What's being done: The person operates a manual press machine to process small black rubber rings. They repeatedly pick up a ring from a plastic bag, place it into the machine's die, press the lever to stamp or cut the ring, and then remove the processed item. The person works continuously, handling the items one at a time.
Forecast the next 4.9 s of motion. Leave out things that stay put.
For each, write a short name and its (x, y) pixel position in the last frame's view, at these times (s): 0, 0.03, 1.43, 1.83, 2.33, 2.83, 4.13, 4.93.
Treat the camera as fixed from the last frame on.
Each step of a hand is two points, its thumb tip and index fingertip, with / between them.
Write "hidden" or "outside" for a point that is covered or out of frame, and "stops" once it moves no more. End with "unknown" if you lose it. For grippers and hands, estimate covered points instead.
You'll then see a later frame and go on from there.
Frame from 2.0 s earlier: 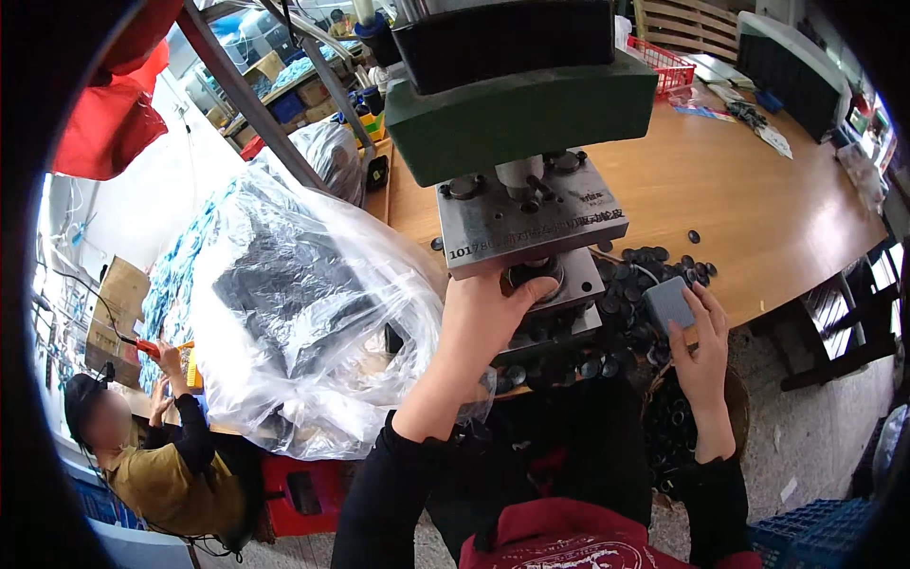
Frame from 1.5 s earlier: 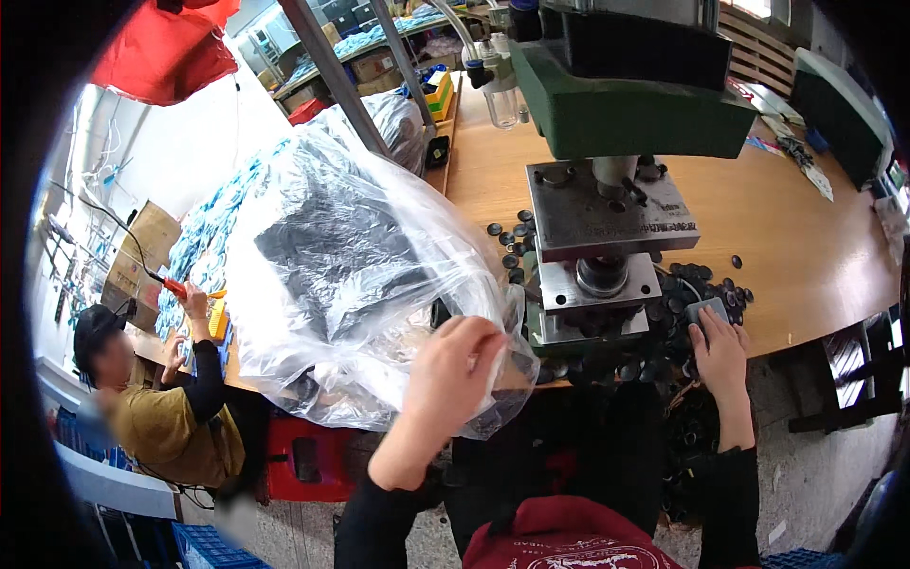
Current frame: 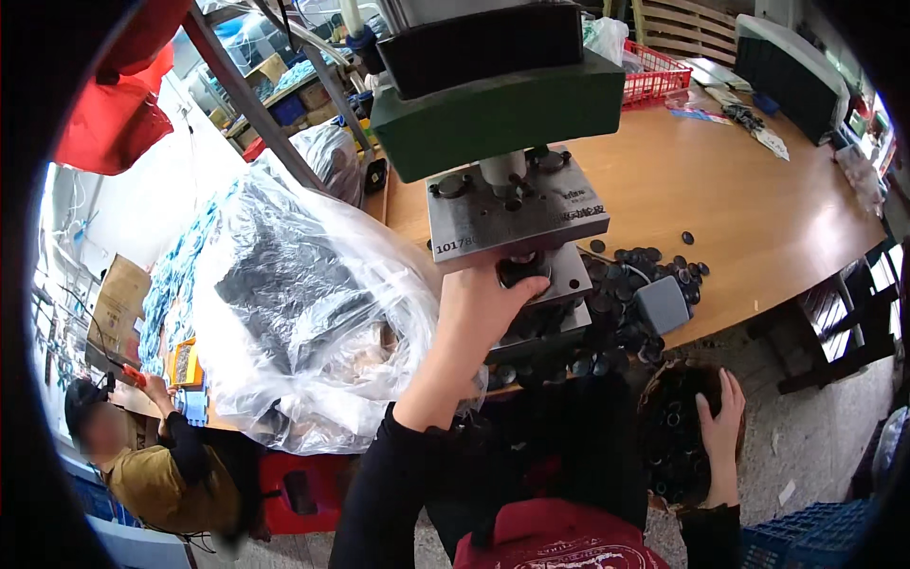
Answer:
black rubber ring: (520, 269) (519, 267) (531, 267) (681, 398) hidden hidden hidden hidden
black rubber ring: hidden hidden (383, 338) (510, 275) (510, 280) (510, 280) hidden hidden
black rubber ring: hidden hidden hidden hidden hidden hidden (508, 277) (527, 274)
left hand: (546, 282)/(516, 248) (544, 283)/(515, 250) (404, 360)/(381, 306) (526, 293)/(498, 255) (517, 293)/(492, 265) (392, 314)/(383, 298) (525, 287)/(496, 259) (400, 336)/(397, 322)
right hand: (697, 409)/(722, 379) (694, 394)/(718, 364) (512, 280)/(541, 239) (668, 407)/(696, 380) (650, 319)/(662, 290) (645, 328)/(653, 300) (689, 419)/(716, 393) (647, 305)/(654, 286)

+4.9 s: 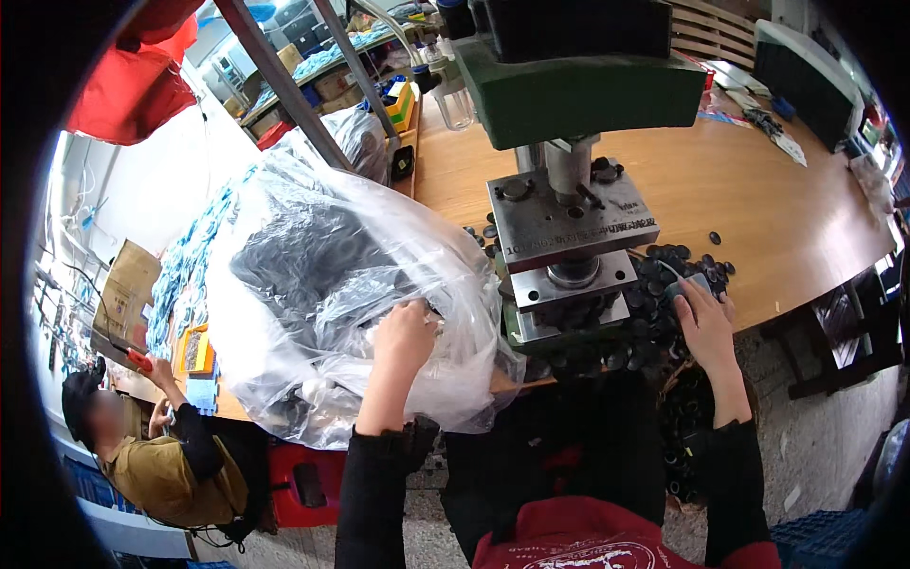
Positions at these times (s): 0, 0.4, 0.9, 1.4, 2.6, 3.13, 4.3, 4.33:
black rubber ring: hidden (423, 314) (433, 327) (508, 295) (540, 278) (569, 255) stops
left hand: (432, 325)/(429, 310) (418, 316)/(410, 293) (435, 336)/(425, 310) (509, 324)/(480, 276) (551, 305)/(518, 256) (587, 271)/(551, 241) (409, 298)/(398, 283) (410, 296)/(400, 282)
right hand: (680, 301)/(685, 282) (613, 293)/(633, 255) (564, 286)/(594, 241) (713, 414)/(738, 389) (692, 344)/(701, 320) (685, 333)/(691, 308) (612, 312)/(624, 276) (610, 308)/(622, 270)

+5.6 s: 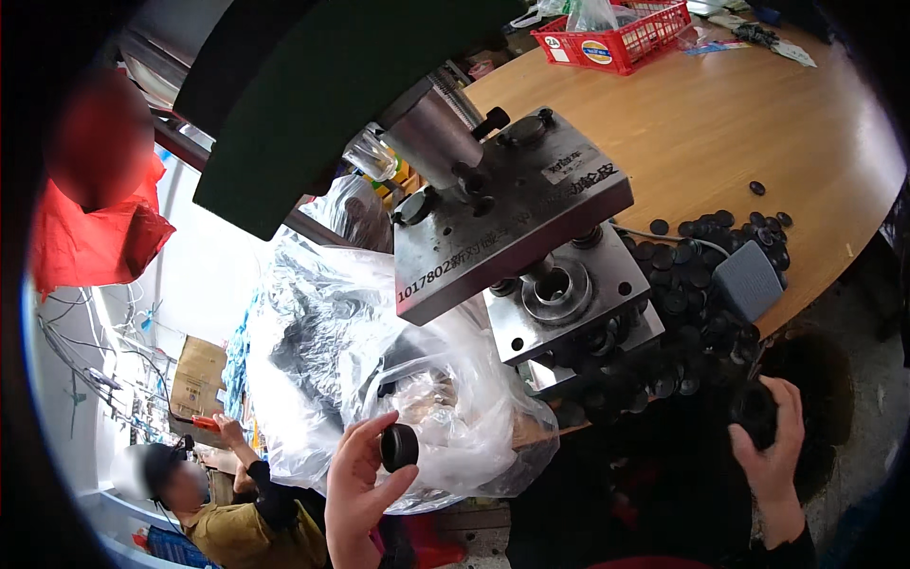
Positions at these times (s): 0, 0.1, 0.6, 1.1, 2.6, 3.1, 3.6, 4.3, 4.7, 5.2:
black rubber ring: (754, 413) (788, 426) hidden hidden hidden hidden hidden hidden hidden hidden
black rubber ring: (398, 447) (413, 451) (476, 452) (481, 529) hidden hidden hidden hidden hidden hidden
left hand: (418, 468)/(396, 418) (433, 483)/(407, 422) (462, 461)/(487, 406) (476, 544)/(501, 499) unknown
right hand: (736, 433)/(766, 382) (774, 438)/(796, 401) (769, 430)/(775, 437) (667, 361)/(672, 251) (407, 62)/outside (407, 52)/outside (414, 24)/outside (394, 61)/outside (402, 41)/outside (410, 15)/outside

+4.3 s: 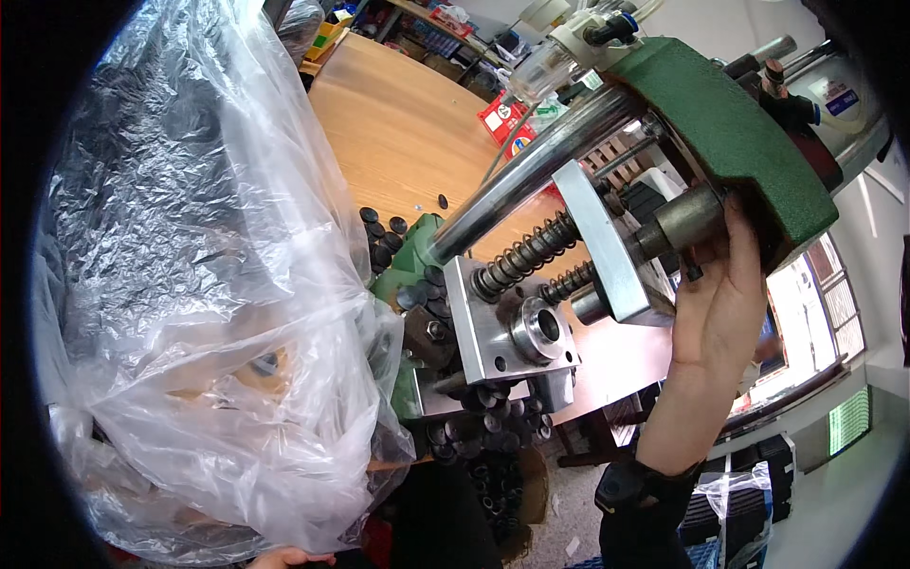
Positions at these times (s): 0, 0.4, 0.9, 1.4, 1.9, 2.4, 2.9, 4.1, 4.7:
black rubber ring: hidden hidden hidden hidden hidden outside outside (509, 373) (510, 366)
left hand: outside/(321, 555) outside/(323, 557) outside/(329, 561) outside/(330, 558) outside outside outside/(414, 547) (511, 407)/(509, 317) (524, 392)/(487, 311)
right hand: (741, 207)/(735, 188) (740, 201)/(734, 184) (746, 201)/(734, 177) (742, 211)/(726, 181) (725, 197)/(723, 184) (719, 221)/(697, 204) (639, 425)/(629, 434) (561, 443)/(554, 459) (540, 458)/(533, 447)

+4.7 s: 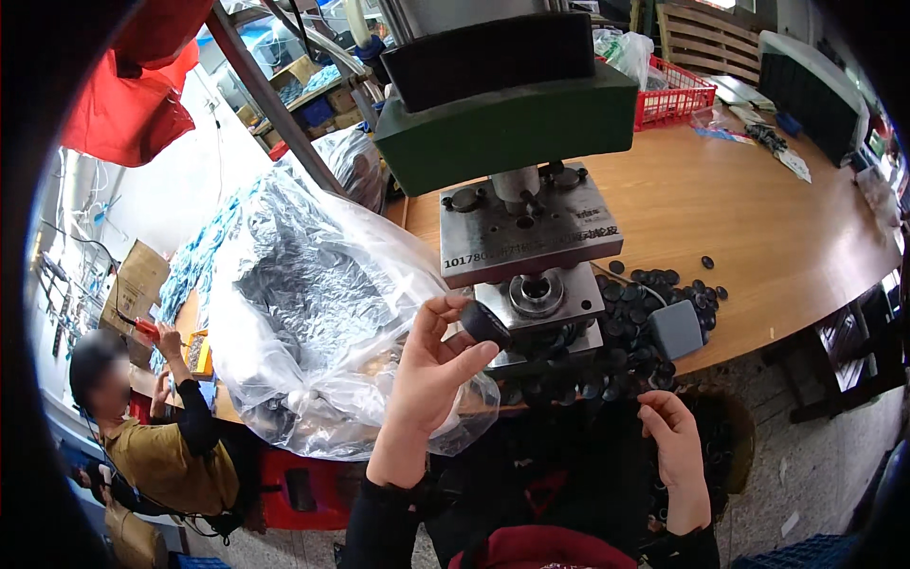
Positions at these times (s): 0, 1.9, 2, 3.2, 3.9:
black rubber ring: (483, 326) (551, 271) (551, 268) (518, 293) (538, 280)
left hand: (489, 342)/(467, 295) (570, 291)/(537, 244) (571, 290)/(538, 243) (550, 295)/(520, 261) (524, 322)/(490, 277)
right hand: (642, 410)/(640, 398) (667, 397)/(657, 379) (667, 395)/(656, 378) (654, 383)/(656, 369) (666, 350)/(682, 318)

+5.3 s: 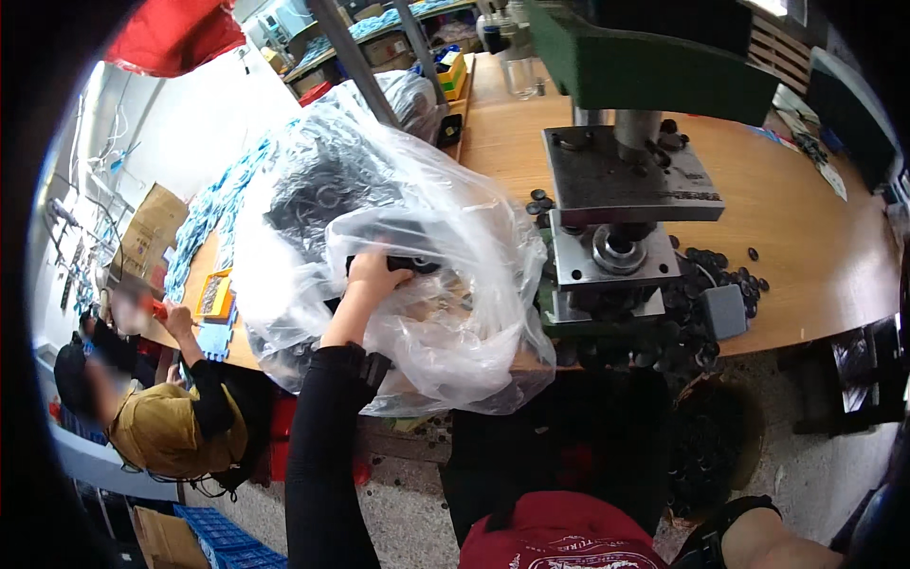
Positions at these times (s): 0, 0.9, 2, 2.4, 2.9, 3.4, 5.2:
black rubber ring: hidden (508, 374) (637, 229) (607, 240) (616, 251) (616, 251) hidden
left hand: (410, 273)/(394, 243) (515, 411)/(499, 324) (642, 254)/(622, 202) (625, 253)/(599, 215) (519, 331)/(505, 310) (429, 260)/(415, 243) (597, 289)/(575, 260)

